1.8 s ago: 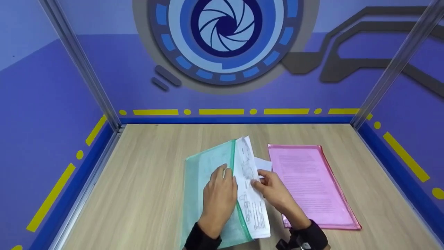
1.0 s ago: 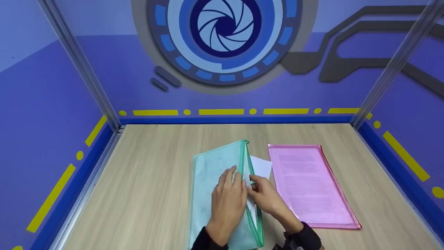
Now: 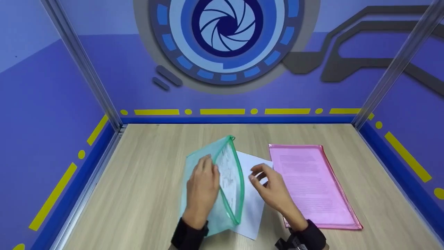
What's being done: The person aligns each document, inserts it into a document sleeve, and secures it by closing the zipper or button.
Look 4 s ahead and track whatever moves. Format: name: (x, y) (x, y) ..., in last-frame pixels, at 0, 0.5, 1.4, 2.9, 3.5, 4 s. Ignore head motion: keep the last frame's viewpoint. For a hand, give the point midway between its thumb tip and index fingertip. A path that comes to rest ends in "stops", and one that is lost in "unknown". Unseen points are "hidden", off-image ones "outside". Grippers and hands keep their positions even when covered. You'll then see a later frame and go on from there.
green mesh zipper pouch: (212, 187) (193, 184) stops
printed paper document: (228, 181) (210, 174) stops
plain white paper sheet: (246, 194) (239, 192) (236, 204) (244, 207) stops
left hand: (217, 163) (196, 159) stops
right hand: (252, 177) (251, 190) (253, 201) (261, 196) (261, 192) (264, 193)

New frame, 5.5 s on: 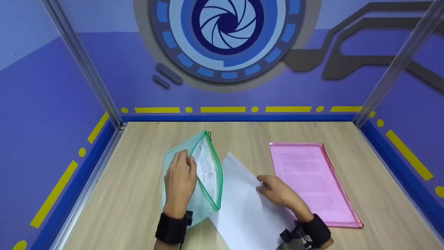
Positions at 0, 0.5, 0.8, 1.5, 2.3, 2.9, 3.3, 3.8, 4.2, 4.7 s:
printed paper document: (207, 172) (207, 172) (207, 173) (210, 174) (216, 174) (214, 173) (212, 171) (213, 171) (215, 173) (217, 176)
plain white paper sheet: (248, 208) (255, 174) (262, 163) (272, 153) (263, 161) (264, 152) (253, 168) (251, 170) (249, 175) (250, 174)
left hand: (195, 159) (196, 159) (197, 159) (200, 159) (209, 160) (207, 160) (204, 158) (205, 158) (204, 159) (211, 164)
right hand: (260, 189) (277, 165) (287, 159) (300, 151) (290, 158) (291, 155) (278, 163) (276, 164) (273, 169) (274, 168)

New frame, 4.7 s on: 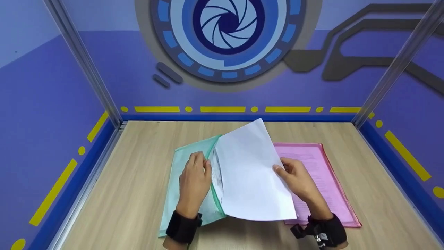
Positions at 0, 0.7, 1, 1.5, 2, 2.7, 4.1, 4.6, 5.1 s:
green mesh zipper pouch: (192, 183) (192, 182) (201, 183) (206, 187) (218, 187) (231, 192) (241, 190) (245, 197) (249, 197)
plain white paper sheet: (250, 174) (246, 175) (244, 175) (243, 180) (249, 184) (257, 197) (252, 187) hidden hidden
left hand: (211, 163) (218, 166) (224, 168) (230, 169) (245, 174) (254, 181) (244, 175) (256, 180) (221, 153)
right hand: (274, 167) (271, 167) (266, 168) (263, 172) (256, 178) (252, 184) (257, 166) (253, 176) (259, 178)

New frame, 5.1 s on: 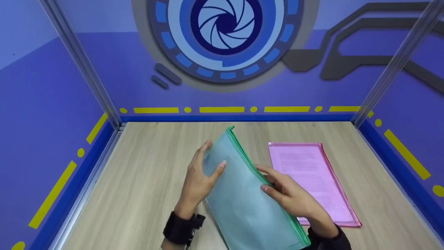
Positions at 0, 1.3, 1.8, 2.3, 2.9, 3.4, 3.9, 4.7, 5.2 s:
green mesh zipper pouch: (248, 198) (244, 180) (269, 179) (284, 181) (300, 183) (307, 189) (308, 195) (302, 189) (295, 185)
left hand: (220, 154) (204, 161) (232, 167) (250, 179) (263, 189) (267, 193) (268, 193) (261, 187) (256, 182)
right hand: (258, 179) (289, 177) (288, 168) (302, 167) (275, 172) (260, 189) (266, 189) (274, 179) (279, 174)

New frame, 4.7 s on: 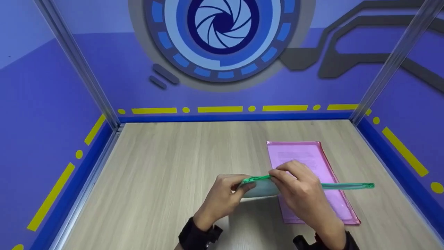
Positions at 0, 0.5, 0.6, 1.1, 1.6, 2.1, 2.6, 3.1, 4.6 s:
green mesh zipper pouch: (300, 187) (293, 183) (292, 184) (288, 182) (286, 182) (282, 181) (278, 179) (277, 179) (271, 179)
left hand: (259, 186) (254, 182) (253, 181) (249, 180) (247, 178) (243, 176) (240, 175) (239, 175) (232, 173)
right hand: (272, 178) (277, 173) (276, 174) (278, 172) (278, 172) (280, 171) (282, 170) (283, 171) (287, 170)

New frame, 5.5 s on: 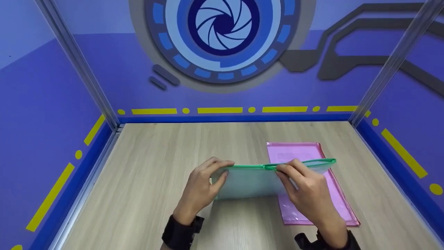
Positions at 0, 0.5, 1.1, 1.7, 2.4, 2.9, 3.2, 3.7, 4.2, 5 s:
green mesh zipper pouch: (266, 181) (262, 181) (259, 181) (256, 183) (252, 182) (248, 182) (241, 181) (239, 181) (235, 180) (233, 179)
left hand: (235, 171) (229, 169) (227, 168) (223, 167) (219, 166) (215, 164) (204, 160) (202, 159) (197, 158) (194, 157)
right hand: (279, 173) (285, 171) (285, 171) (288, 170) (289, 171) (291, 171) (293, 170) (295, 170) (295, 169) (299, 166)

